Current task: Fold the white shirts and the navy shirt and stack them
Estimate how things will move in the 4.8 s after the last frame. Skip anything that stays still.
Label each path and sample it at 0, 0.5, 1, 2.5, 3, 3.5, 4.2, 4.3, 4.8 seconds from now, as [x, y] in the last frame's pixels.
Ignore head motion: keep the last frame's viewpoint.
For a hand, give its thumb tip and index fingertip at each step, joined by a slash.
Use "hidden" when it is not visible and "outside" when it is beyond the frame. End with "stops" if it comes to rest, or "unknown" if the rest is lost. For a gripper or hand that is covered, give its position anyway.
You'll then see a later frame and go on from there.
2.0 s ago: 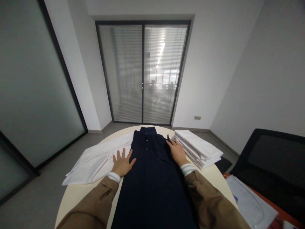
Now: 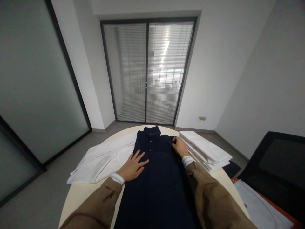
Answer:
navy blue polo shirt: [155, 176] [155, 174] [156, 175] [155, 171] [155, 171] [155, 173] [150, 172] [149, 172] [153, 178]
right hand: [174, 144]/[173, 140] [177, 141]/[177, 139] [170, 146]/[175, 145] [168, 136]/[167, 135] [169, 139]/[173, 132] [171, 144]/[173, 141] [154, 142]/[156, 138] [153, 143]/[155, 139] [159, 168]/[160, 157]

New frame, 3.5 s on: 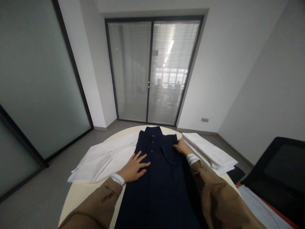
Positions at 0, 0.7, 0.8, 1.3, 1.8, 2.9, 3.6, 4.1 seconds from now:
navy blue polo shirt: [157, 175] [151, 174] [151, 174] [154, 180] [157, 192] [154, 192] [155, 189] [154, 188]
left hand: [145, 171]/[151, 163] [144, 171]/[150, 164] [144, 171]/[150, 164] [148, 168]/[152, 162] [152, 182]/[154, 170] [153, 190]/[158, 193] outside unknown
right hand: [174, 145]/[175, 143] [156, 143]/[158, 139] [155, 144]/[157, 140] [161, 170]/[162, 159] [173, 187]/[181, 191] [167, 184]/[166, 180] [170, 174]/[167, 169] [164, 185]/[162, 167]

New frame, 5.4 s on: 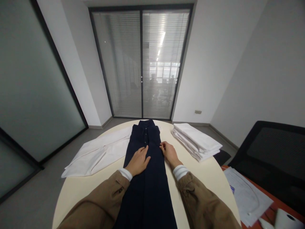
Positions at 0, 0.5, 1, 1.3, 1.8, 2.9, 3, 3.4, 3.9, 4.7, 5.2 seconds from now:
navy blue polo shirt: [145, 170] [145, 171] [145, 171] [145, 170] [145, 166] [144, 160] [144, 160] [143, 164] [143, 180] [144, 184] [153, 172]
left hand: [149, 156]/[149, 145] [151, 163]/[150, 148] [148, 158]/[149, 149] [148, 157]/[146, 147] [136, 136]/[136, 134] [135, 128]/[136, 127] [135, 128]/[136, 127] [134, 127]/[130, 128] [132, 143]/[129, 149] [133, 153]/[127, 156] [137, 140]/[137, 140]
right hand: [161, 146]/[160, 145] [155, 153]/[156, 147] [155, 152]/[157, 150] [154, 151]/[156, 148] [156, 142]/[157, 137] [156, 129]/[155, 128] [155, 129]/[156, 128] [155, 131]/[158, 125] [165, 168]/[153, 150] [160, 155]/[164, 156] [167, 138]/[167, 137]

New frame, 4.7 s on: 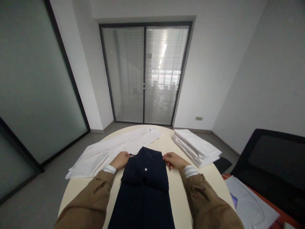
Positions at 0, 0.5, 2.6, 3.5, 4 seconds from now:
navy blue polo shirt: [144, 187] [153, 175] [156, 185] [157, 183] [154, 166]
left hand: [134, 156]/[129, 159] [139, 144]/[139, 144] [141, 183]/[143, 164] [140, 150]/[141, 147] [142, 144]/[141, 137]
right hand: [161, 159]/[164, 161] [167, 143]/[168, 142] [177, 181]/[166, 163] unknown

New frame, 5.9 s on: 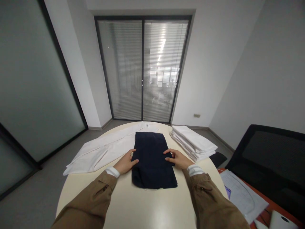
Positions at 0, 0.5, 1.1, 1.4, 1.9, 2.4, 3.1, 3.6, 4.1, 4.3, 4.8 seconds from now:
navy blue polo shirt: [152, 160] [154, 167] [154, 169] [156, 171] [154, 166] [154, 164] [153, 154] stops
left hand: [140, 160]/[137, 151] [140, 170]/[140, 152] [139, 182]/[145, 169] [140, 184]/[146, 169] [141, 174]/[141, 170] [141, 185]/[143, 167] [144, 168]/[141, 159] [140, 167]/[140, 165] [143, 170]/[140, 167] [141, 162]/[139, 169] [144, 175]/[144, 169]
right hand: [165, 159]/[164, 154] [169, 169]/[165, 164] [170, 173]/[164, 163] [173, 178]/[164, 165] [171, 170]/[166, 161] [173, 181]/[163, 160] [168, 167]/[165, 154] [167, 166]/[167, 161] [169, 174]/[169, 167] [168, 167]/[165, 163] [169, 173]/[165, 159]

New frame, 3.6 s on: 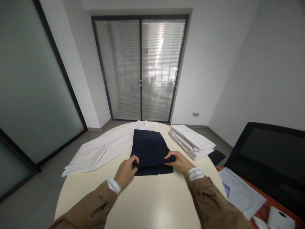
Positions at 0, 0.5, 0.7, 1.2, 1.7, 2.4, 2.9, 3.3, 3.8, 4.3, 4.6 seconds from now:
navy blue polo shirt: [151, 152] [151, 152] [151, 152] [152, 152] [152, 153] [151, 152] [151, 165] stops
left hand: [138, 166]/[138, 164] [141, 169]/[139, 167] [139, 161]/[137, 168] [143, 174]/[143, 168] [143, 171]/[138, 173] [139, 172]/[144, 159] [141, 157]/[144, 156] [141, 156]/[138, 147] [143, 149]/[146, 141] [139, 144]/[137, 138] [135, 144]/[132, 139]
right hand: [165, 165]/[165, 160] [167, 173]/[167, 166] [166, 165]/[163, 162] [167, 171]/[164, 158] [166, 169]/[164, 164] [161, 163]/[156, 152] [157, 169]/[156, 170] [156, 170]/[153, 156] [155, 154]/[152, 152] [156, 147]/[158, 141] [159, 148]/[162, 141]

